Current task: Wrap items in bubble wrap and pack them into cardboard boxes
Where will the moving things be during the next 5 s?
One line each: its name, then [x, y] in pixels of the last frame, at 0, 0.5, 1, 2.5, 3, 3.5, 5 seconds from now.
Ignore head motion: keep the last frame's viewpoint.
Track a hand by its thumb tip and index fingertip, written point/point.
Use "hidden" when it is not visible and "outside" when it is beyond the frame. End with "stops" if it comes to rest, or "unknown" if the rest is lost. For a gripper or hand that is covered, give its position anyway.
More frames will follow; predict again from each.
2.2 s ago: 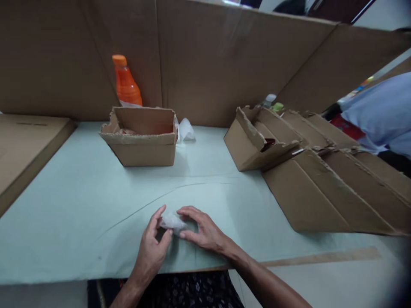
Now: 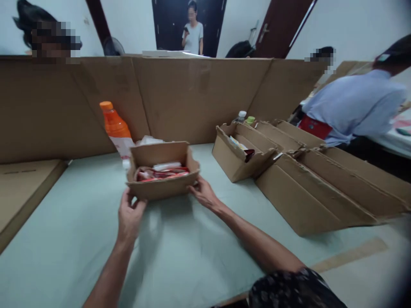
cardboard box of red and white snack packets: [163, 173] [131, 227] [138, 216] outside stops
cardboard box with blue snack bag: [241, 153] [241, 153] [241, 153] [241, 153] [241, 153] hidden [136, 189]
left hand: [145, 196]/[136, 187] [111, 290]/[95, 272] [121, 267]/[93, 226] [86, 232]/[85, 220] [131, 234]/[124, 220] [130, 236]/[123, 224] unknown
right hand: [187, 187]/[185, 178] [176, 222]/[171, 201] [171, 220]/[170, 207] [115, 211]/[106, 204] [156, 189]/[154, 177] unknown

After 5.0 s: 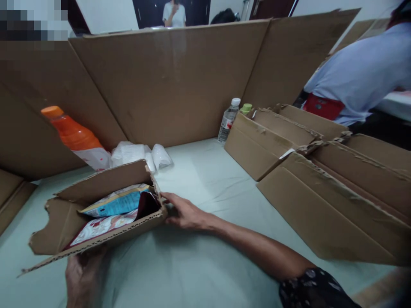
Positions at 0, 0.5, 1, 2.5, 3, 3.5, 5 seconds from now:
bubble wrap piece: hidden hidden [183, 163] [178, 272] [176, 297] [168, 307] [111, 205]
right hand: [167, 223]/[158, 197] [142, 148]/[132, 141] [185, 166]/[187, 163] [197, 297]/[187, 282] [189, 305]/[179, 294] outside/[175, 297] [121, 193]/[112, 197]

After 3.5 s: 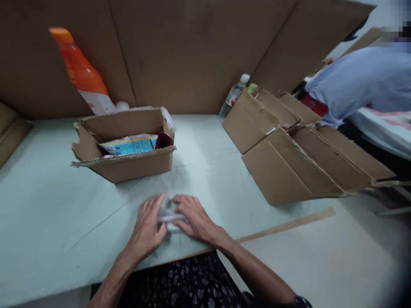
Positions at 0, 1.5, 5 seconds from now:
bubble wrap piece: [168, 217] [132, 139] hidden
left hand: [160, 218]/[164, 195] [126, 195]/[131, 190] unknown
right hand: [173, 222]/[173, 213] [142, 131]/[133, 133] [156, 253]/[144, 251]

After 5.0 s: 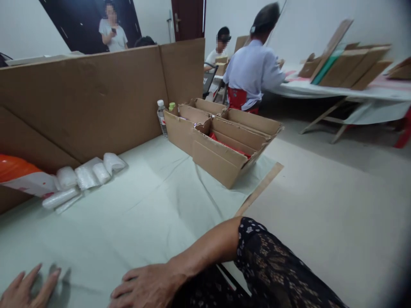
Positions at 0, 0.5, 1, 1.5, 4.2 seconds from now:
cardboard box with red snack bag: [223, 156] [223, 156] [222, 158] [181, 207] [39, 208]

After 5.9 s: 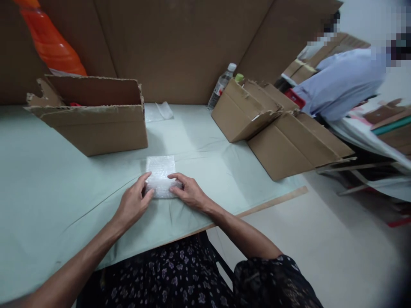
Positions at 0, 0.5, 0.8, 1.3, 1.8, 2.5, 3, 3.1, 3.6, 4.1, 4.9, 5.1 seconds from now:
cardboard box with red snack bag: [95, 117] [95, 117] [95, 117] [95, 117] [95, 117] [100, 114] [100, 114] [101, 113] [114, 117] [96, 153] outside [4, 111]
bubble wrap piece: [161, 177] [158, 176] [160, 189] [158, 195] [160, 192] [106, 124] [102, 124] [102, 117] [114, 107] [114, 107] hidden hidden
left hand: [152, 190]/[150, 174] [152, 192]/[149, 174] [149, 191]/[150, 177] [152, 191]/[148, 174] [148, 188]/[151, 165] [80, 129]/[63, 101] [81, 127]/[61, 97] [77, 128]/[40, 92] [97, 134]/[79, 122] [92, 211]/[50, 192] [20, 142]/[1, 133] [24, 143]/[10, 134]
right hand: [171, 189]/[167, 178] [166, 191]/[158, 186] [167, 186]/[162, 181] [163, 196]/[163, 187] [167, 194]/[166, 191] [112, 124]/[112, 125] [112, 119]/[107, 124] [112, 112]/[106, 116] [146, 130]/[147, 116] [122, 143]/[123, 122] [22, 144]/[16, 121] [23, 144]/[19, 124]

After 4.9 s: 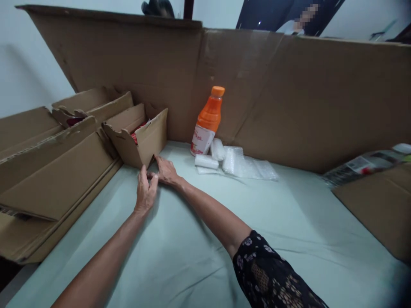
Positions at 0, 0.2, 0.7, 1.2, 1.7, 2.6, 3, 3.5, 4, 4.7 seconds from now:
cardboard box of purple and white packs: [379, 205] [379, 205] [379, 205] [379, 205] [390, 213] [316, 227] [192, 180] [183, 178] [187, 175] [189, 173]
right hand: [150, 173]/[153, 154] [150, 173]/[153, 156] [177, 225]/[176, 211] [330, 245]/[326, 228] outside outside/[399, 289] [278, 249]/[266, 217] [244, 177]/[241, 176] [240, 178]/[240, 178] [347, 275]/[329, 264]

